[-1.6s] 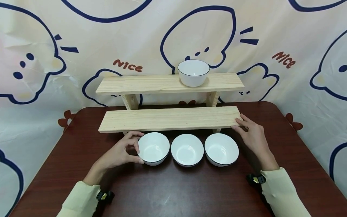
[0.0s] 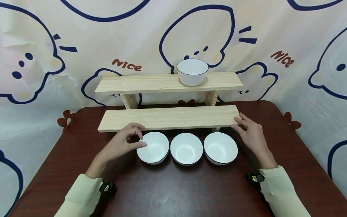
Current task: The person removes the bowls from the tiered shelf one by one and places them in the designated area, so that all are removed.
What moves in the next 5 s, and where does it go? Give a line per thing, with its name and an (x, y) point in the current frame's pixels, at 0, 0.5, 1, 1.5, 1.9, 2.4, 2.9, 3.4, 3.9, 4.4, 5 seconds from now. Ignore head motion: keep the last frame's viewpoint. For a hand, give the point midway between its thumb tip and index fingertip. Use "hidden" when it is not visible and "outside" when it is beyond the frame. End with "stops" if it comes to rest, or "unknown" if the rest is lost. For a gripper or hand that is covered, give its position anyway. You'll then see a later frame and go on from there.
left hand: (140, 143) (144, 129) (148, 117) (157, 105) (158, 95) (164, 89) (169, 82) (176, 77) (180, 74) (183, 74) (185, 75)

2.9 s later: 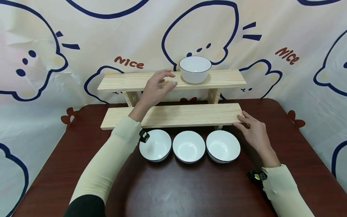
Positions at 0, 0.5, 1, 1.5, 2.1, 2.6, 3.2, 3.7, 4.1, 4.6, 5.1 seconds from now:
white bowl with dark rim: (195, 69) (195, 69) (195, 69) (196, 69) (196, 70) (196, 70) (194, 71) (190, 72) (184, 74) (176, 76) (170, 79)
left hand: (172, 80) (178, 74) (183, 71) (186, 72) (187, 73) (187, 73) (186, 74) (180, 76) (175, 78) (167, 81) (160, 84)

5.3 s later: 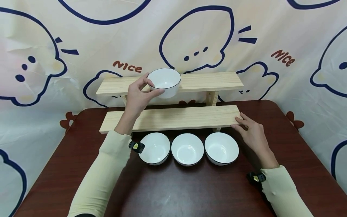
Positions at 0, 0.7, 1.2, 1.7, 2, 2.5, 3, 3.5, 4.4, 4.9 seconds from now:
white bowl with dark rim: (164, 83) (154, 89) (146, 97) (139, 104) (136, 108) (129, 116) (128, 120) (127, 125) (122, 138) (121, 142)
left hand: (154, 89) (143, 97) (134, 106) (127, 114) (123, 118) (116, 125) (115, 129) (112, 135) (108, 149) (107, 154)

